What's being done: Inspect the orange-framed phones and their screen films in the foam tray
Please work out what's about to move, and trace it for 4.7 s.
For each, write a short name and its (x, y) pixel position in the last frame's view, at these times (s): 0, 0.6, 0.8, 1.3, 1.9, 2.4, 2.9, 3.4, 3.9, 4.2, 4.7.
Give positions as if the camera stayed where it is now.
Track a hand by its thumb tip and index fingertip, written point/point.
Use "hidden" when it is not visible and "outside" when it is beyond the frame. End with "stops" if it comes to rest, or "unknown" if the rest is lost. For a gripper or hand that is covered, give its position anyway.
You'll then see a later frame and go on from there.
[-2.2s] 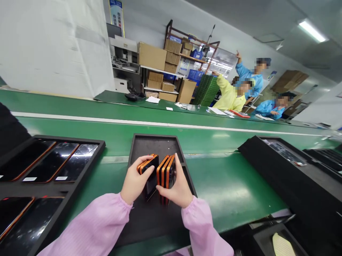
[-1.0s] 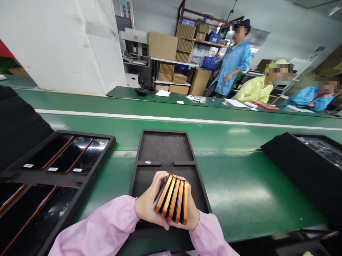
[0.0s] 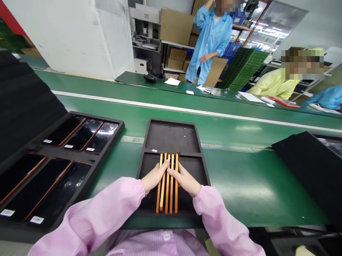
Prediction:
stack of orange-framed phones: (168, 183) (173, 184) (177, 184) (174, 184) (177, 151) (179, 153) (175, 150) (178, 167) (183, 180) (180, 171) (181, 175)
left hand: (170, 161)/(173, 164) (162, 171)/(166, 156) (152, 198)/(173, 179) (164, 201)/(178, 190) (170, 166)/(168, 136) (181, 176)/(172, 136) (182, 166)/(174, 138) (182, 192)/(176, 149) (184, 204)/(181, 159) (185, 190)/(178, 154) (184, 199)/(180, 157)
right hand: (166, 170)/(167, 161) (177, 176)/(173, 167) (188, 194)/(184, 168) (177, 199)/(176, 174) (180, 167)/(184, 141) (178, 166)/(183, 141) (173, 166)/(178, 140) (176, 188)/(179, 152) (173, 189)/(182, 158) stops

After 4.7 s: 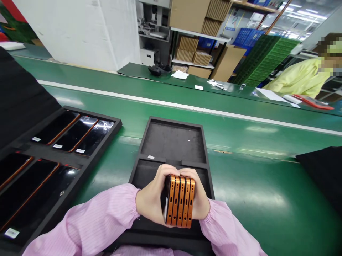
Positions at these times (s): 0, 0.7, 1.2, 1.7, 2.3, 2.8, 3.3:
stack of orange-framed phones: (180, 201) (180, 198) (179, 196) (179, 205) (180, 198) (181, 195) (183, 191)
left hand: (181, 239)/(179, 177) (181, 233)/(180, 173) (182, 227)/(180, 173) (177, 228)/(179, 180) (182, 228)/(180, 173) (183, 223)/(180, 172) (181, 220)/(179, 169)

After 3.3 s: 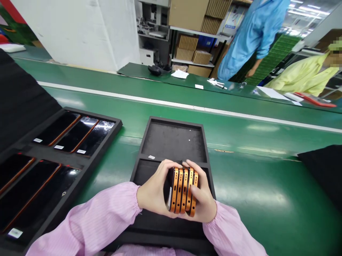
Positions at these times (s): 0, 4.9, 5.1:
stack of orange-framed phones: (183, 191) (179, 204) (180, 204)
left hand: (182, 220)/(179, 169) (178, 246)/(182, 178) (179, 245)/(182, 178)
right hand: (170, 216)/(183, 180) (169, 227)/(198, 176) (172, 228)/(196, 173)

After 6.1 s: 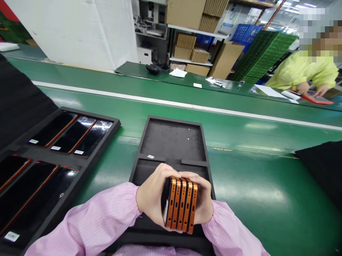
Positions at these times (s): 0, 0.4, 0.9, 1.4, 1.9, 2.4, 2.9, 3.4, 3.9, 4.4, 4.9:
stack of orange-framed phones: (181, 205) (181, 207) (182, 200) (180, 209) (182, 198) (184, 194) (171, 211) (165, 223) (163, 232) (164, 219) (159, 209)
left hand: (181, 240)/(182, 177) (182, 235)/(183, 180) (185, 234)/(184, 176) (180, 238)/(182, 182) (184, 227)/(183, 175) (187, 226)/(185, 172) (177, 241)/(178, 181) (155, 235)/(162, 247) (144, 223)/(148, 182) (159, 181)/(162, 164) (153, 171)/(158, 164)
right hand: (172, 234)/(192, 180) (172, 228)/(193, 182) (174, 233)/(193, 177) (171, 230)/(192, 184) (175, 238)/(192, 174) (177, 232)/(193, 173) (166, 227)/(179, 176) (164, 243)/(159, 238) (184, 208)/(189, 183) (177, 184)/(178, 167) (171, 180)/(171, 165)

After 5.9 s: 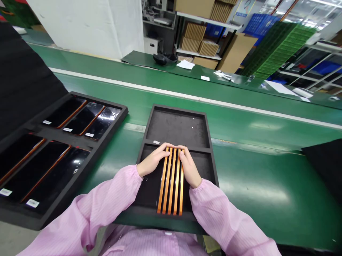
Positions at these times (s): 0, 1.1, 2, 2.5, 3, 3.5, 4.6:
left hand: (170, 152)/(176, 148) (167, 154)/(175, 149) (167, 158)/(175, 149) (170, 158)/(175, 151) (166, 160)/(175, 150) (168, 162)/(176, 150) (167, 163)/(174, 149)
right hand: (180, 151)/(176, 149) (178, 157)/(175, 148) (178, 159)/(175, 149) (175, 157)/(175, 149) (184, 162)/(175, 149) (183, 166)/(176, 149) (175, 164)/(173, 148)

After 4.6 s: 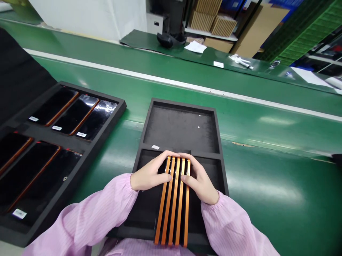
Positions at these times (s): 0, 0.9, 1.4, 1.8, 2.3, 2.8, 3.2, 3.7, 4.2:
stack of orange-framed phones: (173, 201) (173, 202) (174, 202) (173, 202) (173, 203) (174, 202) (172, 210) (184, 205) (180, 244)
left hand: (171, 176)/(179, 158) (169, 183)/(180, 158) (168, 187)/(180, 157) (168, 187)/(177, 159) (166, 178)/(179, 159) (172, 175)/(169, 157) (174, 187)/(170, 164) (175, 251)/(169, 184) outside/(181, 213)
right hand: (180, 176)/(178, 156) (176, 186)/(180, 154) (180, 186)/(180, 152) (181, 187)/(180, 153) (188, 190)/(180, 153) (183, 174)/(181, 156) (181, 184)/(187, 161) (171, 237)/(199, 180) outside/(191, 210)

